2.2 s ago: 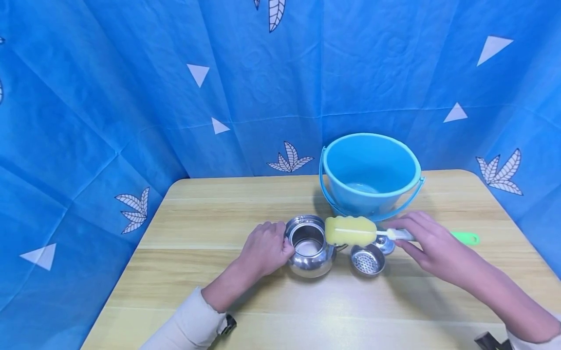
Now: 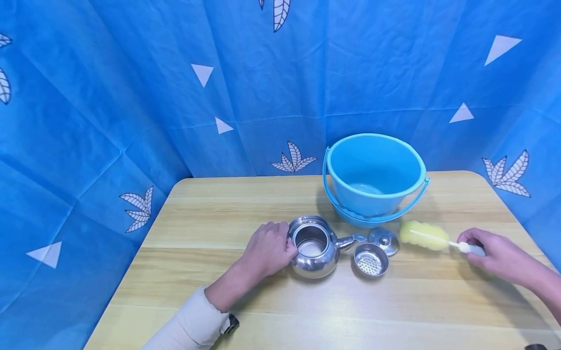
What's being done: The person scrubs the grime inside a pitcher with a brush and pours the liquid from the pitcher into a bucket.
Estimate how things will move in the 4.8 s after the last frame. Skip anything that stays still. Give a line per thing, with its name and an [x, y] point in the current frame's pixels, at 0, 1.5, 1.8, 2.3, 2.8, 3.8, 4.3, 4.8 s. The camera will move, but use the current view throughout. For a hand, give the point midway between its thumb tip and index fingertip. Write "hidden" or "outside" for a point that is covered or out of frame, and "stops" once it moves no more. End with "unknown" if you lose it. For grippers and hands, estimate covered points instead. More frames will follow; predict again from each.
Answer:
right hand: [461, 248] [456, 248] [446, 241] [424, 237] [392, 236] [344, 233] [328, 233] [324, 234]

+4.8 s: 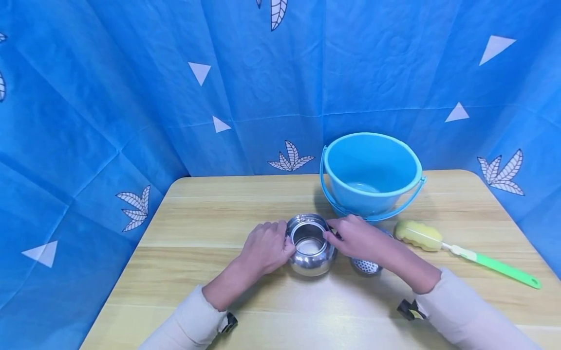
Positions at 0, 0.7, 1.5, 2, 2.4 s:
stainless steel pitcher: [309, 247] [309, 247] [311, 249] [310, 238] [310, 217]
left hand: [281, 238] [289, 234] [291, 245] [289, 234] [286, 211]
right hand: [321, 233] [327, 240] [326, 235] [327, 225] [331, 208]

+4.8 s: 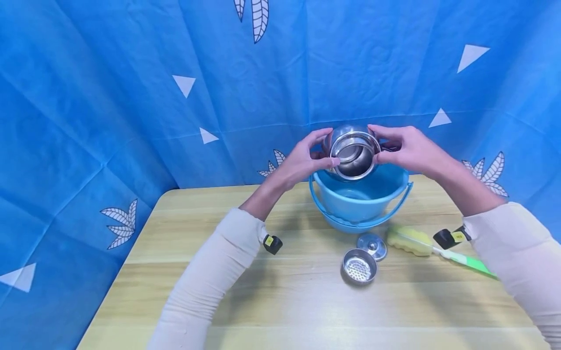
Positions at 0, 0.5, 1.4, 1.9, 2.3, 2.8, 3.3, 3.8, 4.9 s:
left hand: [332, 144] [331, 150] [337, 153] [339, 159] stops
right hand: [367, 141] [368, 145] [372, 156] [374, 159] [375, 161] [373, 162] stops

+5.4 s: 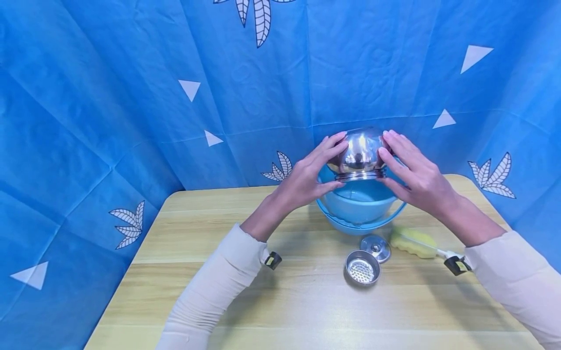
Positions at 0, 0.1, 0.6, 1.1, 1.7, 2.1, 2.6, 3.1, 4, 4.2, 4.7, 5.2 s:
stainless steel pitcher: [360, 154] [361, 153] [361, 151] [361, 148] [362, 148] [361, 149] [358, 149] [355, 150] [340, 162] [335, 167] [324, 177] [315, 198]
left hand: [341, 165] [342, 165] [342, 165] [342, 164] [342, 165] [341, 166] [339, 163] [333, 157] [317, 161] [313, 163] [301, 170] [291, 183]
right hand: [379, 166] [379, 166] [379, 165] [380, 165] [382, 166] [381, 166] [377, 163] [371, 157] [355, 160] [352, 161] [339, 168] [327, 184]

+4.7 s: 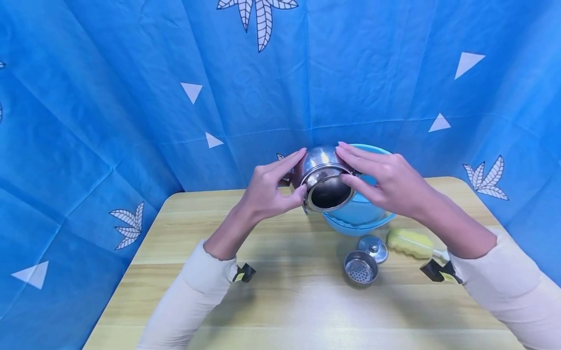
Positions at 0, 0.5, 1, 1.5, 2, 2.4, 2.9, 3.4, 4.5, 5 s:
stainless steel pitcher: [324, 178] [315, 198] [310, 220] [304, 234] [305, 242] [303, 244] [305, 248] [305, 250] stops
left hand: [301, 170] [292, 183] [285, 200] [282, 213] [285, 220] [286, 221] [288, 223] [289, 228] [289, 231] [287, 233]
right hand: [339, 169] [327, 184] [317, 201] [311, 213] [310, 219] [310, 221] [312, 226] [318, 233] stops

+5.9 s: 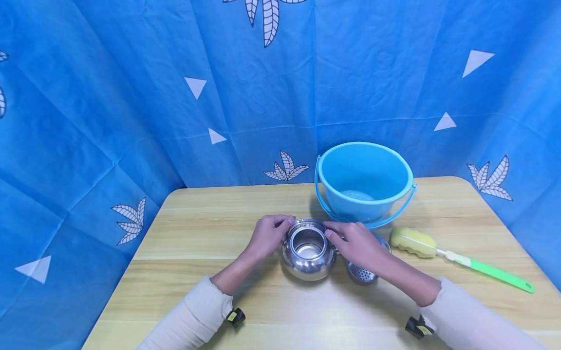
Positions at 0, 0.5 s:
right hand: [322, 228] [330, 236]

